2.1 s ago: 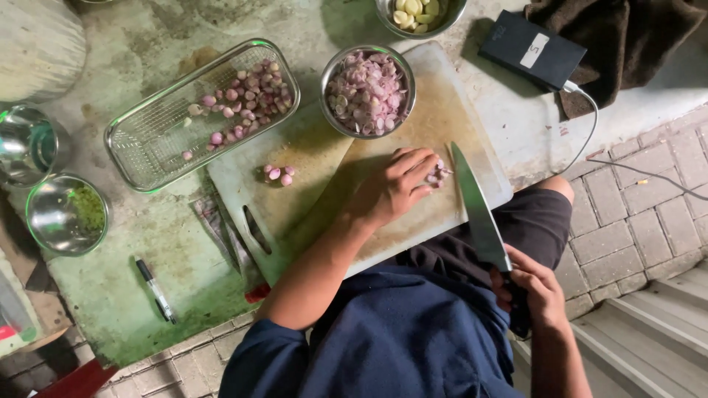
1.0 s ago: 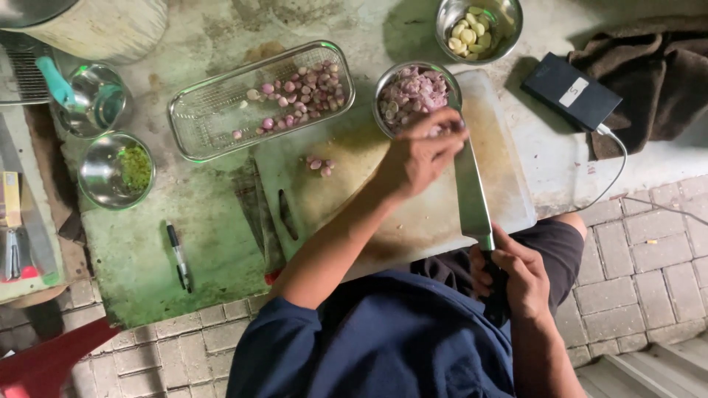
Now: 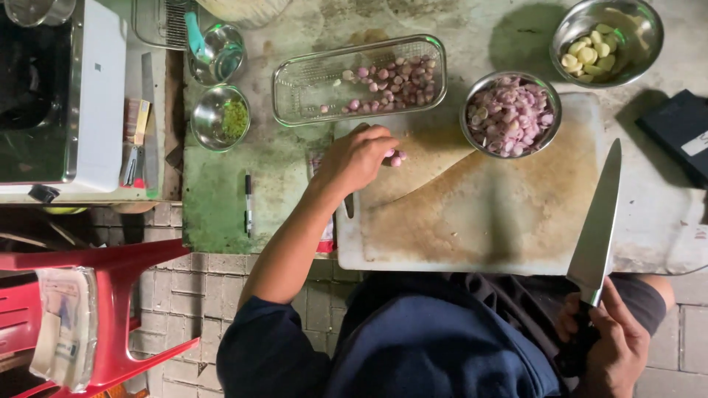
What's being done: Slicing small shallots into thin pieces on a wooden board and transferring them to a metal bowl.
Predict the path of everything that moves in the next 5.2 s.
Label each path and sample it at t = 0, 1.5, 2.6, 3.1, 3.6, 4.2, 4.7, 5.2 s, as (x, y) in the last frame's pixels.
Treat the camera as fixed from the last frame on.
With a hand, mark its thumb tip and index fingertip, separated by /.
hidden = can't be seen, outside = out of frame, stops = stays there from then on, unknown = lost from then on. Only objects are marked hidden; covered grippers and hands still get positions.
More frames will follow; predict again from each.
black-handled chef's knife: (592, 252) (534, 287) (530, 290) (532, 269) (532, 288) (543, 244) (538, 280) (540, 244)
small purple shallot: (388, 156) (575, 228) (567, 228) (558, 231) (565, 230) (566, 231) (569, 232) (562, 232)
left hand: (380, 152)/(397, 145) (569, 227)/(568, 232) (559, 227)/(565, 232) (550, 226)/(554, 232) (556, 228)/(558, 234) (557, 226)/(556, 234) (564, 228)/(557, 236) (552, 226)/(555, 234)
right hand: (594, 309)/(595, 270) (532, 353)/(551, 318) (528, 365)/(547, 323) (529, 341)/(544, 295) (527, 362)/(546, 316) (536, 304)/(553, 260) (536, 352)/(551, 306) (531, 305)/(549, 260)

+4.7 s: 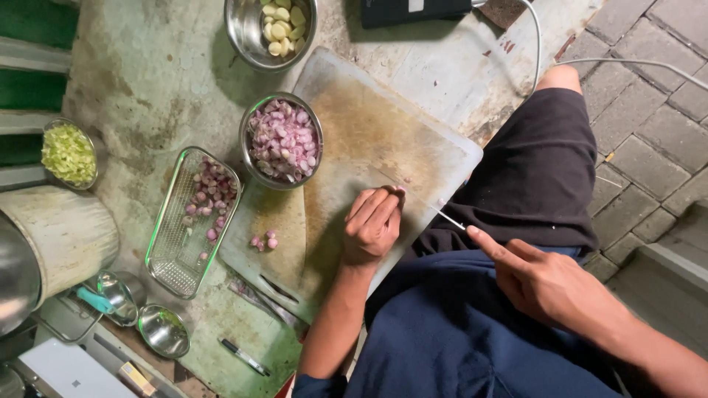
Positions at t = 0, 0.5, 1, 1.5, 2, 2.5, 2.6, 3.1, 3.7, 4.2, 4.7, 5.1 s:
black-handled chef's knife: (446, 217) (413, 196) (438, 214) (441, 217) (424, 205) (439, 217) (439, 217) (430, 207) (440, 217) (424, 206) (434, 213) (416, 203)
right hand: (500, 273)/(472, 229) (458, 244)/(430, 202) (488, 270)/(462, 224) (491, 278)/(466, 229) (479, 259)/(446, 219) (490, 275)/(465, 228) (489, 275)/(462, 227) (482, 263)/(453, 217) (491, 278)/(465, 228) (476, 257)/(444, 214) (488, 266)/(456, 221) (465, 252)/(432, 209)

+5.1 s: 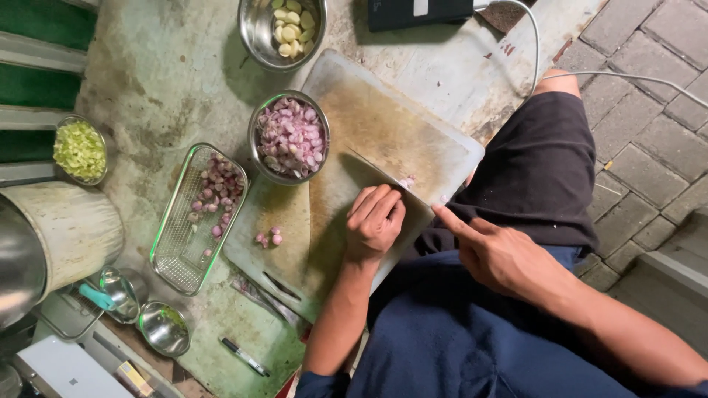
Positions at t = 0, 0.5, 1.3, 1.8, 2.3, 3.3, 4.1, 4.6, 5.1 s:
black-handled chef's knife: (419, 199) (434, 207) (423, 206) (454, 198) (485, 219) (444, 209) (399, 197) (431, 163) (480, 191)
small purple shallot: (405, 185) (405, 184) (403, 185) (397, 186) (406, 193) (410, 191) (360, 186) (275, 152) hidden
left hand: (392, 192)/(400, 194) (396, 189)/(397, 193) (388, 192)/(396, 194) (395, 198)/(392, 188) (439, 224)/(434, 185) (409, 191)/(413, 178) (365, 194)/(374, 180) (290, 148)/(287, 142) (274, 163)/(271, 167)
right hand: (467, 248)/(435, 204) (486, 261)/(457, 215) (472, 255)/(440, 214) (495, 242)/(472, 213) (523, 256)/(494, 238) (476, 234)/(453, 212) (430, 223)/(405, 197) (464, 192)/(446, 160) (513, 218)/(492, 187)

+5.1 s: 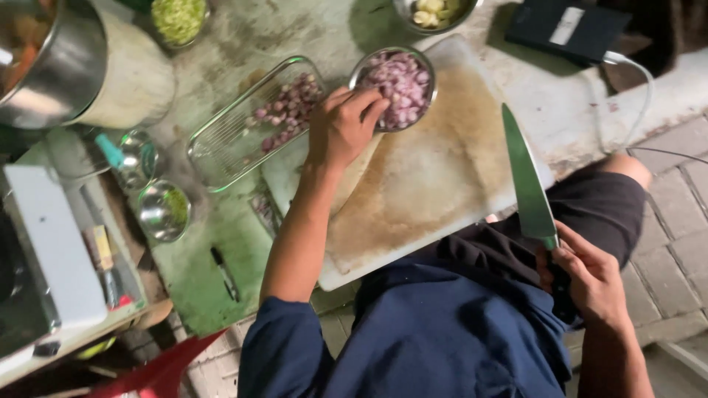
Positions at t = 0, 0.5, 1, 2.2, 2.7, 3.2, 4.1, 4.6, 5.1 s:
black-handled chef's knife: (537, 216) (525, 196) (521, 204) (481, 226) (486, 222) (482, 230) (487, 222) (473, 211) (495, 220)
small purple shallot: (327, 177) (331, 178) (335, 180) (464, 179) (458, 184) (467, 179) (469, 178) (466, 178) (462, 181)
left hand: (385, 100)/(379, 102) (326, 168)/(328, 170) (336, 179)/(335, 183) (457, 175)/(462, 182) (458, 184)/(462, 182) (462, 176)/(461, 184) (470, 179)/(467, 180) (463, 178)/(462, 182) (461, 183)/(464, 182)
right hand: (559, 249)/(547, 218) (547, 231)/(535, 201) (539, 237)/(530, 203) (504, 293)/(502, 247) (514, 284)/(508, 239) (507, 295)/(502, 248) (516, 280)/(510, 237) (502, 272)/(494, 227) (525, 281)/(517, 236)

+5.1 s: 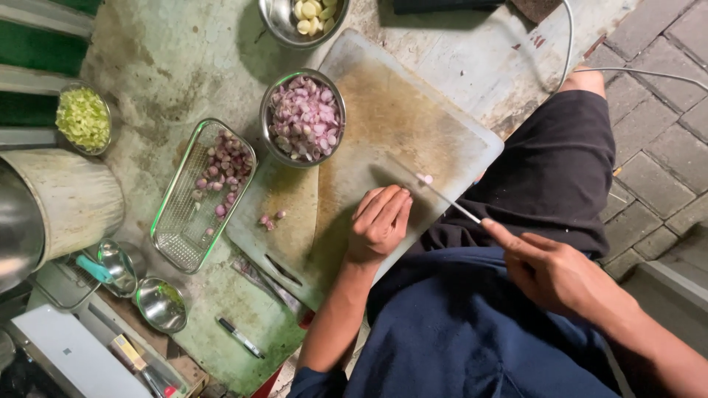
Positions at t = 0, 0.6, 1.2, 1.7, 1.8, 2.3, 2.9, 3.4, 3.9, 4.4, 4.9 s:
black-handled chef's knife: (461, 208) (455, 223) (452, 212) (449, 220) (450, 220) (437, 206) (459, 203) (455, 213) (434, 191) (435, 204) (432, 201)
right hand: (511, 260)/(487, 218) (507, 277)/(482, 235) (504, 260)/(476, 221) (501, 272)/(477, 229) (502, 273)/(476, 231) (491, 254)/(460, 214) (507, 258)/(485, 213) (504, 270)/(481, 225) (481, 239)/(453, 200) (481, 257)/(453, 214) (480, 249)/(449, 212)

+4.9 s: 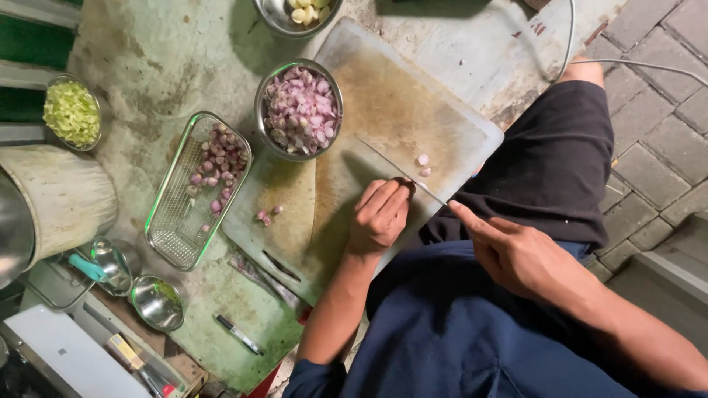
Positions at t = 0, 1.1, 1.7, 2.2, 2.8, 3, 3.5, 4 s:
black-handled chef's knife: (431, 193) (431, 196) (428, 193) (426, 191) (449, 181) (462, 195) (544, 229) (495, 195)
small purple shallot: (407, 182) (407, 184) (406, 183) (406, 184) (411, 176) (421, 174) stops
left hand: (402, 183)/(412, 189) (403, 185)/(411, 188) (399, 187)/(408, 191) (398, 185)/(407, 189) (404, 179)/(404, 184) (429, 206)/(429, 184) (432, 212)/(427, 169) (426, 193)/(413, 150)
right hand: (480, 241)/(449, 204) (479, 249)/(451, 206) (476, 239)/(444, 198) (476, 240)/(445, 197) (493, 231)/(469, 195) (502, 234)/(477, 210) (594, 265)/(578, 239) (531, 224)/(508, 200)

